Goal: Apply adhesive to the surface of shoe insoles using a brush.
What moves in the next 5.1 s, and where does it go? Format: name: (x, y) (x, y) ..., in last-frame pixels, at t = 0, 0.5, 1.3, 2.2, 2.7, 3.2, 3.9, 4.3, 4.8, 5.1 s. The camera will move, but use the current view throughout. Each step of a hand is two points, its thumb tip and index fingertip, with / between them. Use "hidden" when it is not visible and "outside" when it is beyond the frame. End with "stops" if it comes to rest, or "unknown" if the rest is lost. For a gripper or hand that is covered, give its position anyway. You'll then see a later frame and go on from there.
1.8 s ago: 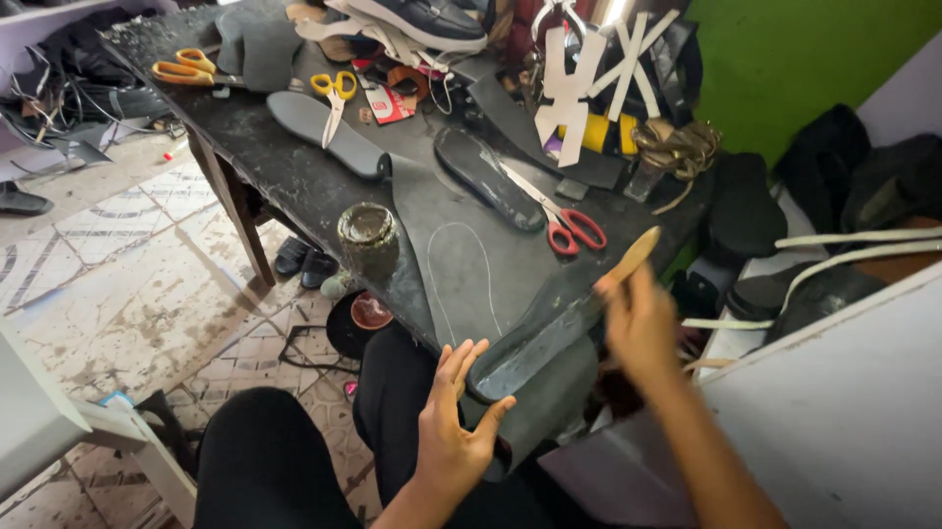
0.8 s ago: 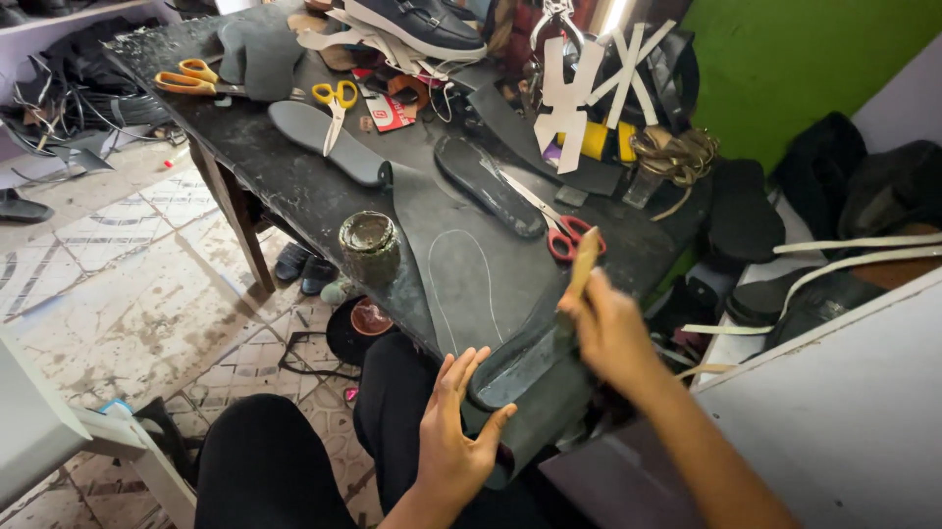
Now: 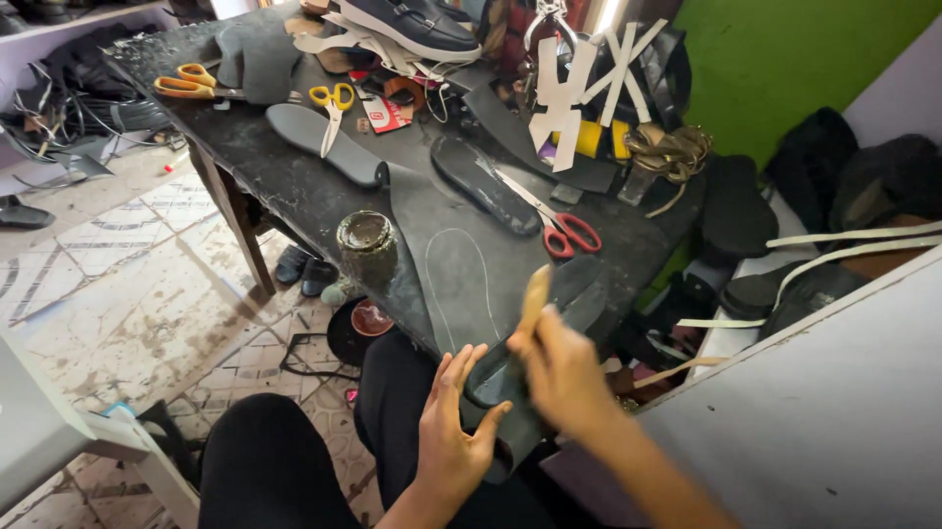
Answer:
wooden-handled glue brush: (530, 312) (569, 294) (621, 230) (737, 194) (422, 171) (355, 199) (345, 213) (397, 163) (508, 191) (575, 208)
left hand: (507, 405)/(466, 348) (508, 405)/(465, 347) (508, 400)/(465, 343) (372, 245)/(337, 210) (356, 198)/(347, 201) (340, 181)/(340, 197) (337, 179)/(339, 199) (338, 181)/(343, 194) (351, 191)/(347, 203) (378, 222)/(356, 196)
right hand: (522, 332)/(536, 325) (559, 306)/(573, 287) (606, 244)/(621, 239) (701, 180)/(725, 163) (421, 170)/(431, 155) (344, 211)/(363, 197) (343, 233)/(350, 209) (391, 154)/(406, 152) (510, 109)/(482, 104) outside

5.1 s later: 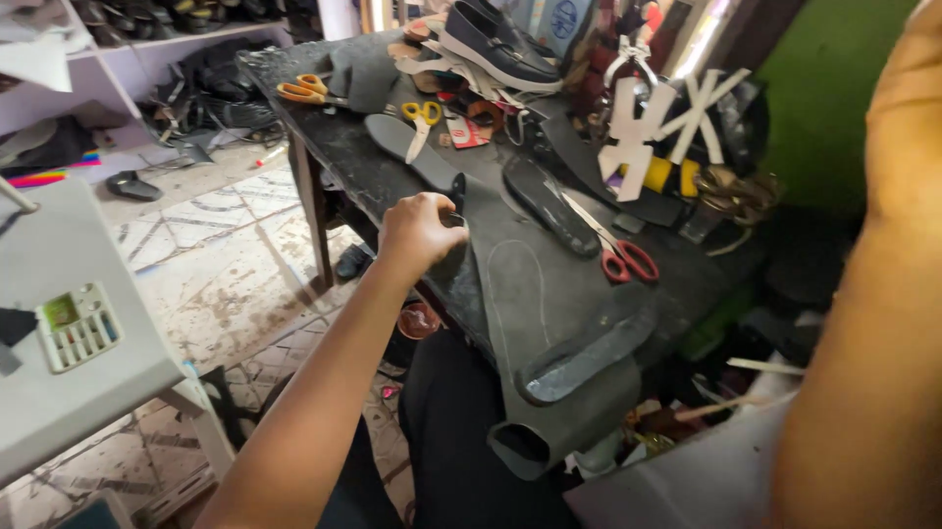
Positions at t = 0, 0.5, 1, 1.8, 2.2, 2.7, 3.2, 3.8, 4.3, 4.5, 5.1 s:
wooden-handled glue brush: (656, 244) (767, 288) (709, 291) (755, 297) (722, 320) (681, 296) (704, 272) (694, 261) (625, 262) (654, 250) (628, 274)
left hand: (466, 234)/(450, 208) (579, 422)/(529, 325) (567, 417)/(532, 343) stops
right hand: (933, 61)/(919, 54) (759, 278)/(753, 278) (684, 297)/(700, 295) (723, 292)/(736, 291) (697, 317)/(711, 318) (667, 302)/(691, 282) (676, 276)/(699, 275) (667, 265)/(689, 264) (619, 271)/(637, 261) (631, 268)/(646, 260) (603, 298)/(613, 278)

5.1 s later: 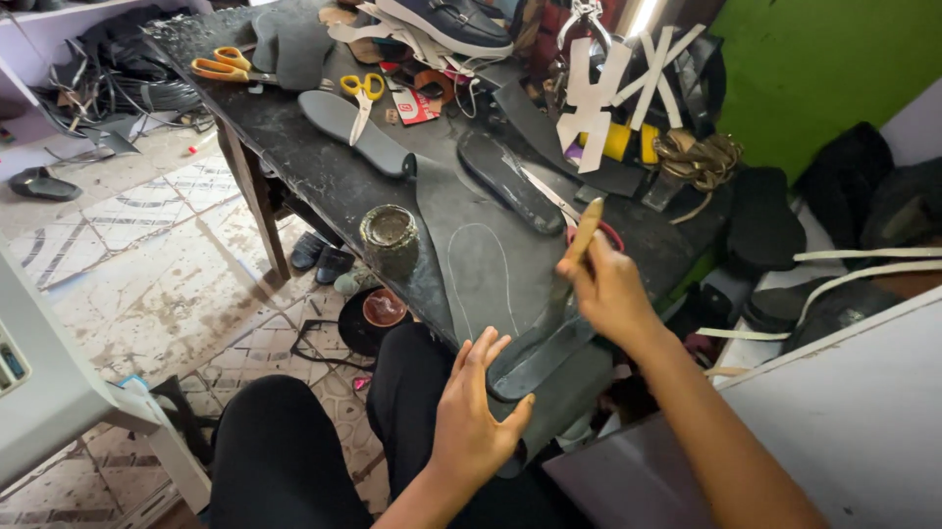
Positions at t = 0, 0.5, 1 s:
wooden-handled glue brush: (580, 242) (612, 236) (690, 244)
right hand: (556, 270)/(565, 247) (590, 253)/(609, 242) (665, 245)/(671, 243)

